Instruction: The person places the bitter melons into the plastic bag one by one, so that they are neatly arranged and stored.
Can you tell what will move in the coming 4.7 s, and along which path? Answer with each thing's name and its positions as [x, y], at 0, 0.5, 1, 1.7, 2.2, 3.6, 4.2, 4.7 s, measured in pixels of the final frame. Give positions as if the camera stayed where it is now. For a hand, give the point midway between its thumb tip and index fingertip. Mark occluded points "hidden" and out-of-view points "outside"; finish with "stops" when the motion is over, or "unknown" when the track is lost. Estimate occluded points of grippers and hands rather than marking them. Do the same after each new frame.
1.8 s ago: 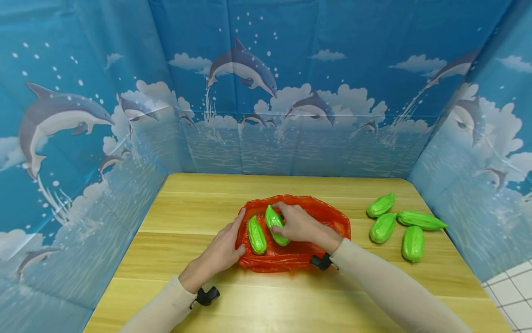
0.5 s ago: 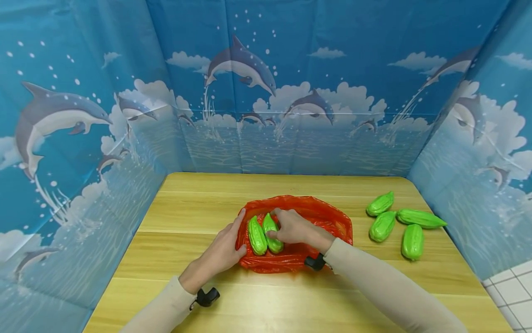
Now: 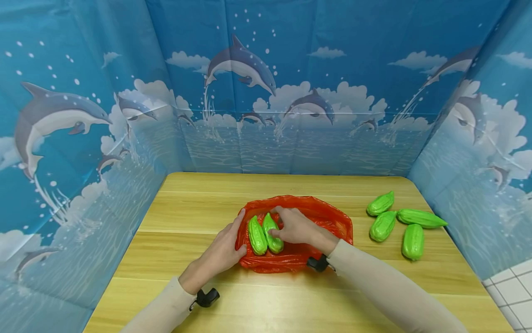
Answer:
right hand: [277, 222] [280, 221] [288, 218] [297, 212] [305, 209] [341, 200] [365, 202] [382, 210]

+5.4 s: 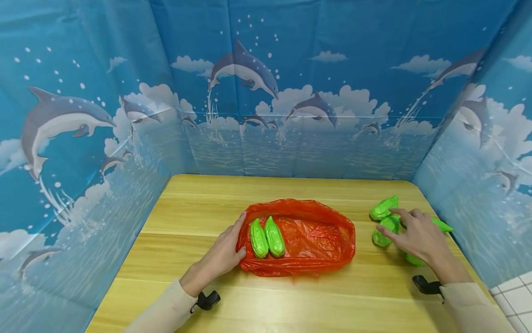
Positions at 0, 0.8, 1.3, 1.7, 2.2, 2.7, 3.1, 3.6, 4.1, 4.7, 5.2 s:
green bitter melon: [386, 231] [387, 232] [387, 232] [386, 232] [385, 231] [386, 230] [386, 227] [384, 225] [379, 219] [373, 214] [368, 212]
right hand: [393, 219] [393, 223] [392, 225] [392, 225] [391, 225] [392, 224] [392, 222] [391, 219] [384, 214] [377, 210] [373, 208]

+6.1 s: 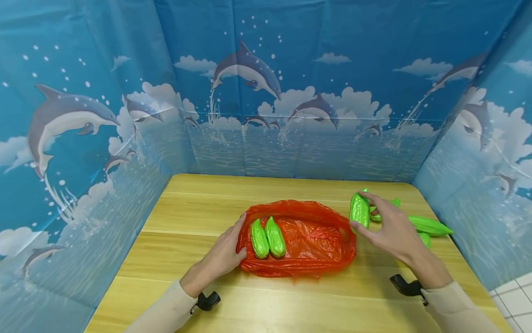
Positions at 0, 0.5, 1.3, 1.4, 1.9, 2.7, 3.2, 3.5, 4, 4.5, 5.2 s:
green bitter melon: [359, 212] [353, 212] [339, 212] [338, 213] [326, 214] [307, 221] [299, 222] [296, 224] [292, 228] stops
right hand: [362, 208] [356, 208] [342, 209] [340, 210] [328, 212] [308, 218] [301, 218] [297, 219] [294, 221] [293, 224] [293, 225]

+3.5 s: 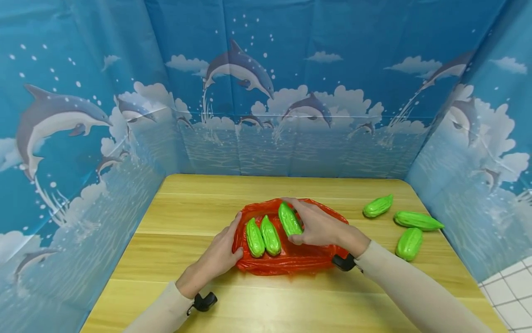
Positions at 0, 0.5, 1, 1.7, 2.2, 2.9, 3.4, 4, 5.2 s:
green bitter melon: [290, 222] [287, 226] [285, 227] [285, 229] [285, 231] [288, 232] stops
right hand: [292, 217] [289, 219] [288, 222] [288, 223] [288, 225] [291, 223] [295, 219] [304, 214] [347, 190]

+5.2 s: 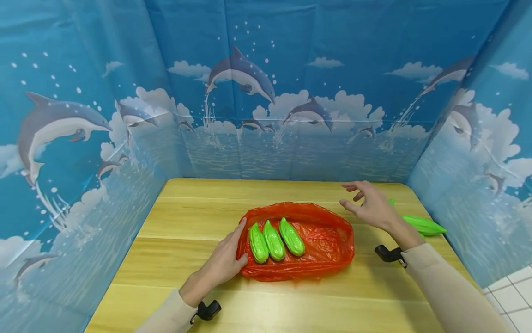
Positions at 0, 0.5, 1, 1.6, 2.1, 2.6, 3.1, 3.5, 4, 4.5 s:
right hand: [348, 194] [360, 197] [372, 198] [383, 201] [386, 203] [385, 205] [383, 206] [382, 206] [381, 204] [377, 202]

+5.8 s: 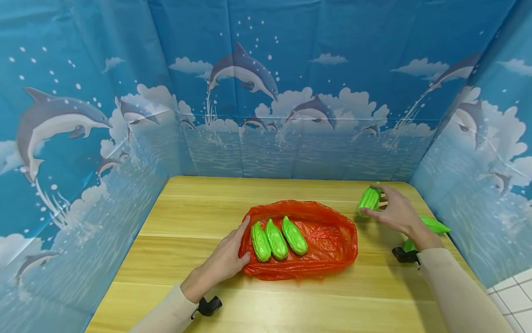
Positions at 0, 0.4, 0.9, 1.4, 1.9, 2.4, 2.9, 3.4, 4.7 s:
green bitter melon: [369, 201] [367, 200] [366, 199] [364, 198] [361, 195] [354, 194] [348, 194] [338, 199] [325, 209]
right hand: [374, 197] [370, 196] [369, 194] [368, 193] [365, 191] [357, 191] [350, 193] [342, 196] [327, 206]

